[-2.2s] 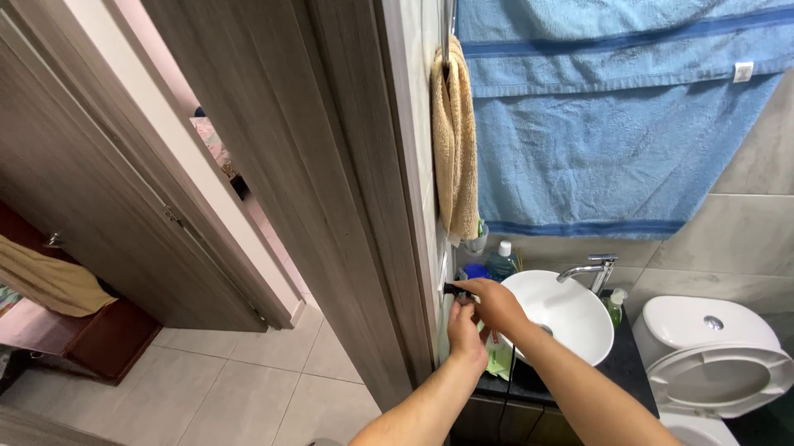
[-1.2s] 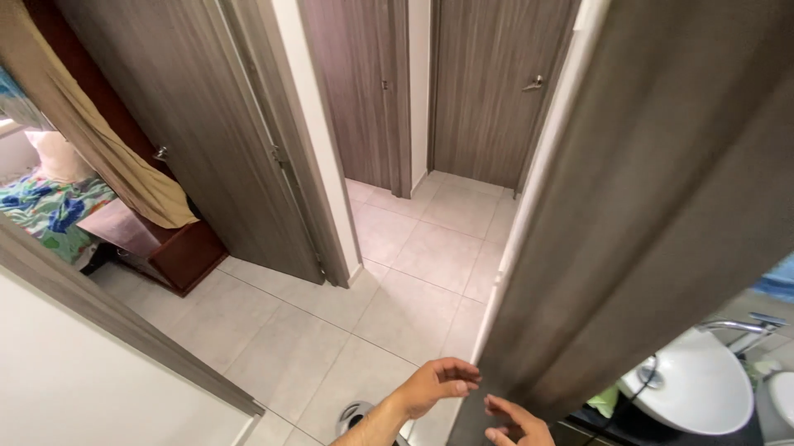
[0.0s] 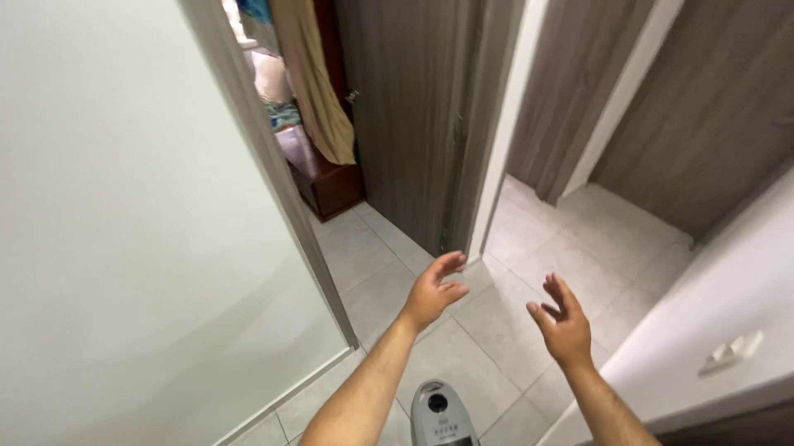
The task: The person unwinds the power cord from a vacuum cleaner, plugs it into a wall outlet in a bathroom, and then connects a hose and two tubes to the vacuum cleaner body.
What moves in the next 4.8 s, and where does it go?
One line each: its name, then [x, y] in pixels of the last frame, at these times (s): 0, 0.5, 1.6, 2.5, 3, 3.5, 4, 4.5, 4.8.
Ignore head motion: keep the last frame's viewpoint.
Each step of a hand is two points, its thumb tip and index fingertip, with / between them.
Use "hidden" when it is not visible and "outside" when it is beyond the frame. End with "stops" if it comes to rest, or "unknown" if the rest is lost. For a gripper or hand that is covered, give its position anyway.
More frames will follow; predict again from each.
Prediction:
left hand: [467, 287]/[460, 254] [490, 278]/[493, 248] [486, 397]/[514, 378] outside outside outside outside outside outside
right hand: [531, 305]/[554, 276] [538, 303]/[569, 285] outside outside outside outside outside outside outside

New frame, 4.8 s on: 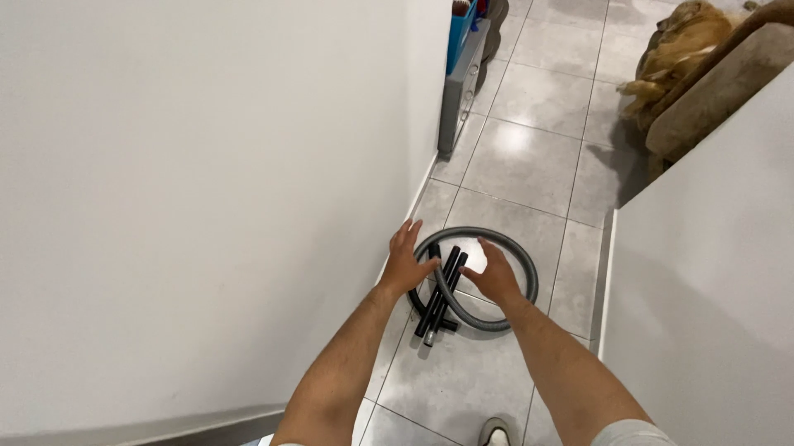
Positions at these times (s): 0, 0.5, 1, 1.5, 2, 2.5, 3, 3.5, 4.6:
grey ribbed vacuum hose: [527, 263] [527, 263] [527, 263] [527, 263] [527, 263] [527, 263] [527, 263] [527, 263] [534, 291]
plain black vacuum tube: [437, 292] [437, 292] [437, 292] [437, 292] [437, 292] [437, 292] [446, 288] [440, 315] [438, 316]
black vacuum tube with taped end: [445, 299] [445, 299] [445, 299] [445, 299] [445, 299] [445, 299] [445, 299] [445, 299] [454, 314]
left hand: [440, 260]/[420, 222] [445, 272]/[427, 237] [441, 287]/[423, 255] [439, 297]/[420, 269] [442, 309]/[438, 296] [447, 314]/[432, 302] [451, 335]/[440, 323] [440, 353]/[441, 354] [452, 357]/[433, 350]
right hand: [461, 268]/[480, 240] [460, 278]/[477, 251] [460, 289]/[474, 263] [458, 300]/[470, 273] [475, 307]/[483, 283] [478, 316]/[486, 293] [481, 318]/[488, 298] [480, 358]/[474, 350] [458, 365]/[456, 351]

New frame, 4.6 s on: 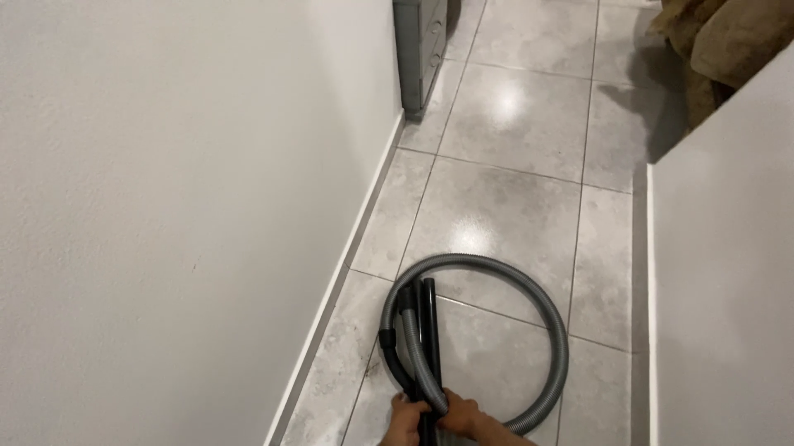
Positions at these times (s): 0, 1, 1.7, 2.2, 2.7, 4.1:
grey ribbed vacuum hose: [546, 310] [495, 345] hidden hidden hidden hidden
plain black vacuum tube: [412, 341] [423, 311] [401, 322] [427, 359] [468, 257] hidden
black vacuum tube with taped end: [431, 341] [442, 341] [454, 273] hidden hidden hidden
left hand: [431, 407]/[406, 393] [431, 345]/[418, 326] [145, 312]/[160, 319] unknown
right hand: [439, 422]/[438, 395] [442, 339]/[431, 352] outside unknown

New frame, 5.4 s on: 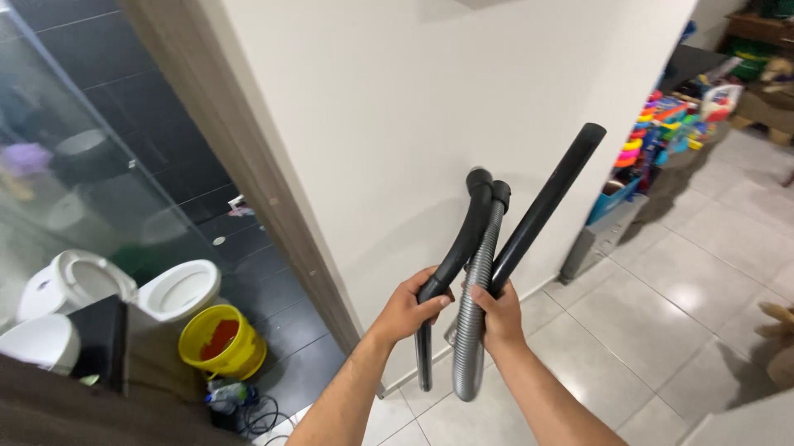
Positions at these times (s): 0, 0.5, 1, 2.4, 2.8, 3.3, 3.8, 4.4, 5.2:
grey ribbed vacuum hose: [469, 341] [416, 335] [379, 363] outside outside outside outside outside outside
plain black vacuum tube: [424, 349] [382, 360] [338, 387] outside outside outside outside outside outside
black vacuum tube with taped end: [540, 217] [501, 196] [478, 220] [148, 332] [116, 328] [124, 291] [149, 290] [153, 306] [94, 301]
left hand: [449, 299]/[451, 269] [400, 305]/[401, 278] [368, 327]/[370, 321] outside outside outside outside outside outside
right hand: [468, 283]/[479, 273] [438, 265]/[419, 226] [391, 301]/[398, 265] outside/[92, 427] [91, 436]/[70, 424] [115, 387]/[87, 384] [143, 369]/[122, 372] [130, 379]/[114, 386] [93, 362]/[74, 380]

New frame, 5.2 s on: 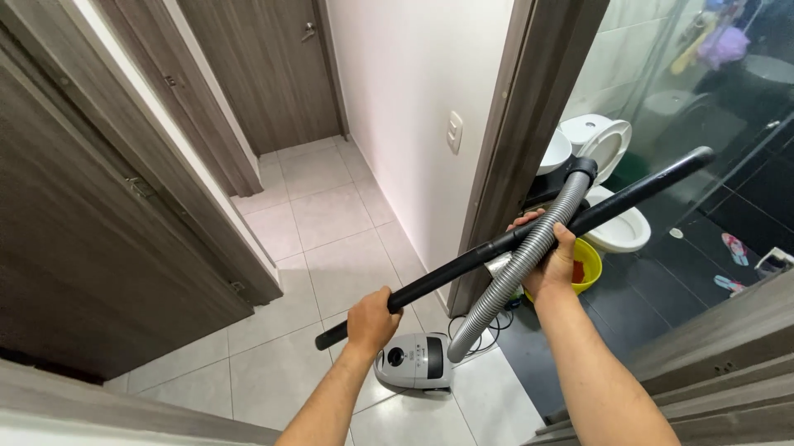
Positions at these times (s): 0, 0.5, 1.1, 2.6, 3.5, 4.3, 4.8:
grey ribbed vacuum hose: [484, 313] [463, 320] [449, 361] [433, 359] [410, 367] [379, 321] [386, 321]
plain black vacuum tube: [397, 301] [407, 312] [447, 318] [447, 323] [379, 262] [406, 259] [431, 249]
black vacuum tube with taped end: [620, 202] [619, 210] [595, 234] [598, 251] [559, 270] [504, 257] [474, 230]
left hand: [397, 310]/[390, 306] [423, 324]/[425, 300] [464, 279]/[484, 264] [427, 289]/[425, 263] [340, 273]/[321, 273] [390, 243]/[379, 233] [393, 245]/[386, 247]
right hand: [560, 223]/[541, 213] [553, 226]/[531, 227] [544, 239]/[534, 231] [564, 244]/[550, 235] [542, 247]/[528, 241] [476, 281]/[483, 283] [445, 285]/[459, 275]

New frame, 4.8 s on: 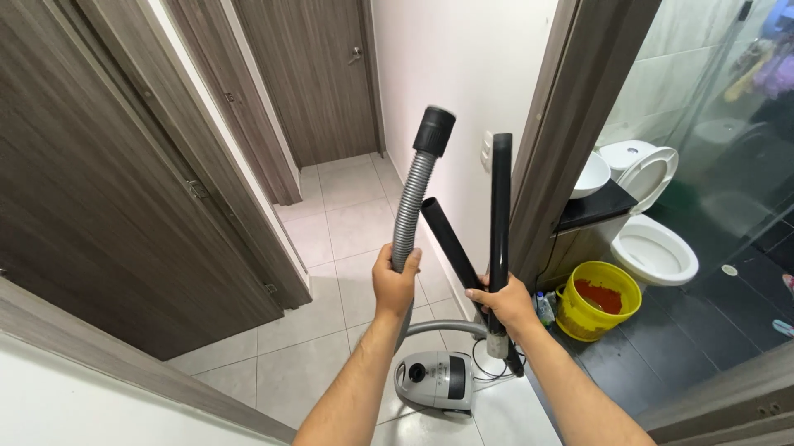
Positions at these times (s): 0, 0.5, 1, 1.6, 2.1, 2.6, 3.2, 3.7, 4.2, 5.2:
grey ribbed vacuum hose: [407, 322] [390, 332] [401, 367] [430, 383] [446, 396] [436, 399] [438, 407] [434, 405] [429, 410] [435, 408]
plain black vacuum tube: [455, 258] [495, 270] [512, 264] [472, 275] [463, 308] [474, 327] [486, 332] [487, 328] [492, 326] [475, 335]
black vacuum tube with taped end: [499, 242] [527, 252] [547, 250] [511, 254] [574, 241] [697, 132] [665, 137] [687, 146] [698, 161] [677, 151]
left hand: [419, 249]/[411, 251] [414, 251]/[403, 240] [413, 273]/[404, 261] [456, 280]/[445, 272] [479, 298]/[464, 283] [492, 326]/[482, 311] [501, 335]/[494, 313] [502, 332]/[492, 311] [501, 333]/[490, 315] [504, 325]/[493, 302]
right hand: [467, 293]/[482, 285] [491, 296]/[506, 296] [506, 290]/[521, 292] [467, 303]/[484, 298] [503, 276]/[513, 282] [581, 181]/[587, 194] [573, 184]/[584, 198] [591, 187]/[602, 203] [606, 192]/[618, 209] [546, 225]/[550, 233]

